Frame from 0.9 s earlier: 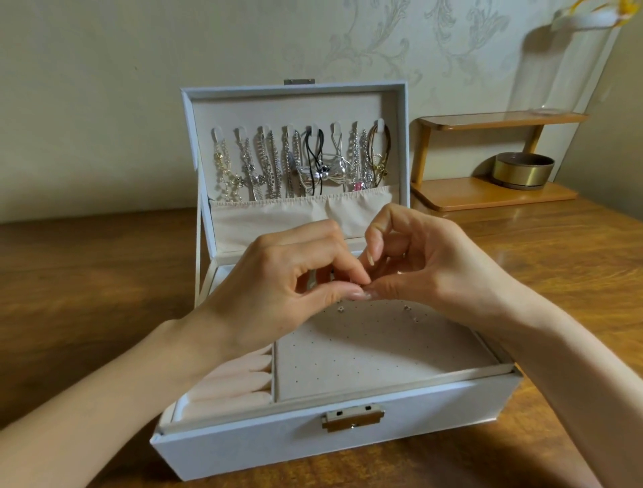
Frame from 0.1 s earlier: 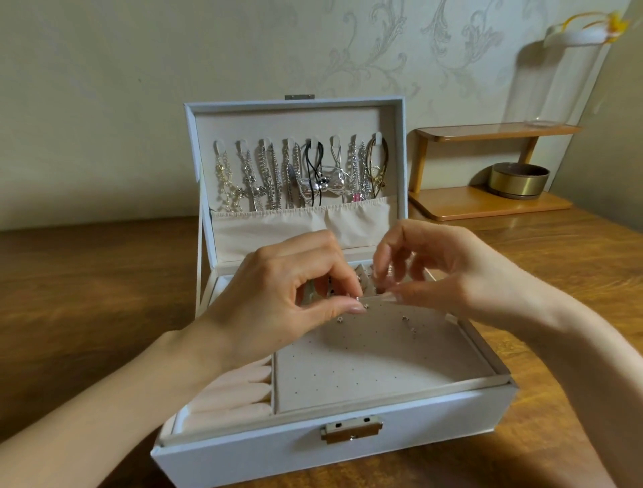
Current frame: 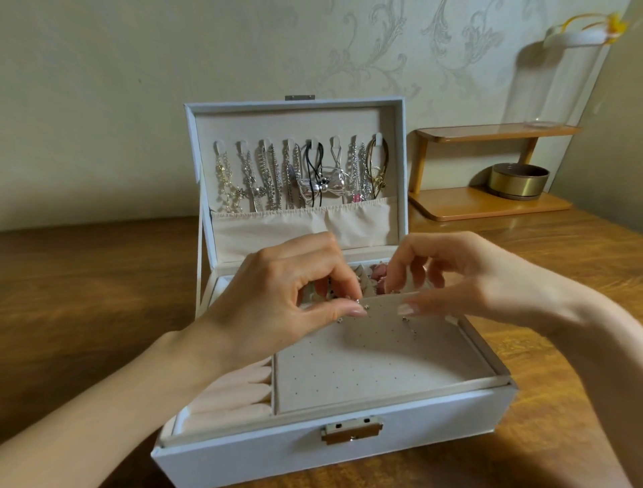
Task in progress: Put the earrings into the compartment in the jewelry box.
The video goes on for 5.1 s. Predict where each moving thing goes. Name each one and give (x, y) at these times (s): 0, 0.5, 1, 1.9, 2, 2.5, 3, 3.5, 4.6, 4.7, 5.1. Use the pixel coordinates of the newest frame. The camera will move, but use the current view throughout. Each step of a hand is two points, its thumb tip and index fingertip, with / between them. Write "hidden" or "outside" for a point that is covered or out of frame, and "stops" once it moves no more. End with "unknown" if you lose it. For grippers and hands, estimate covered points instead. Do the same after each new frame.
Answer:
small silver stud earring: (360, 302) (357, 296) (327, 306) (322, 315) (325, 316) (320, 323) stops
small silver stud earring: (405, 320) hidden hidden (391, 321) (392, 318) (384, 315) (380, 321) hidden (360, 290) stops
small silver stud earring: (413, 331) hidden hidden hidden hidden hidden hidden (397, 278) (378, 277) stops
left hand: (368, 305)/(356, 297) (363, 297)/(354, 294) (335, 309)/(330, 306) (328, 316)/(315, 322) (332, 317)/(323, 321) (322, 299)/(332, 314) (379, 319)/(385, 299) (391, 316)/(392, 310) (368, 297)/(369, 286) (369, 294)/(369, 285) (369, 291)/(367, 284)
right hand: (393, 317)/(384, 293) (385, 335)/(387, 317) (386, 339)/(384, 327) (386, 331)/(379, 322) (387, 328)/(378, 320) (385, 326)/(373, 315) (371, 348)/(387, 321) (390, 287)/(399, 281) (375, 290)/(371, 283) (376, 289)/(372, 280) (378, 289)/(375, 278)

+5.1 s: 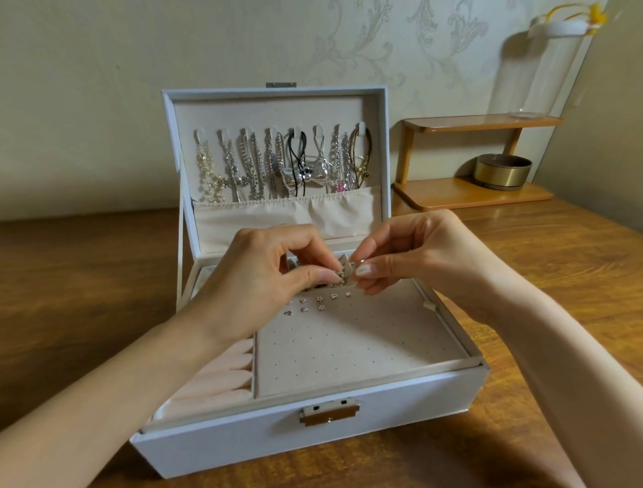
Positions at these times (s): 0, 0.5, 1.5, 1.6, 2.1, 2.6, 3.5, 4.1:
small silver stud earring: (341, 275) (342, 298) (334, 299) (336, 297) (337, 294) (339, 294) (337, 304) (337, 304)
small silver stud earring: (357, 263) (349, 293) (351, 303) stops
left hand: (348, 279)/(346, 272) (349, 304)/(343, 293) (336, 295)/(334, 295) (337, 297)/(332, 296) (336, 296)/(333, 296) (337, 299)/(334, 298) (191, 170)/(167, 181) (85, 133)/(185, 171)
right hand: (359, 277)/(356, 266) (354, 300)/(352, 287) (350, 298)/(337, 290) (355, 270)/(343, 267) (342, 284)/(328, 277) (345, 284)/(333, 284) (404, 158)/(396, 161) (469, 92)/(398, 158)

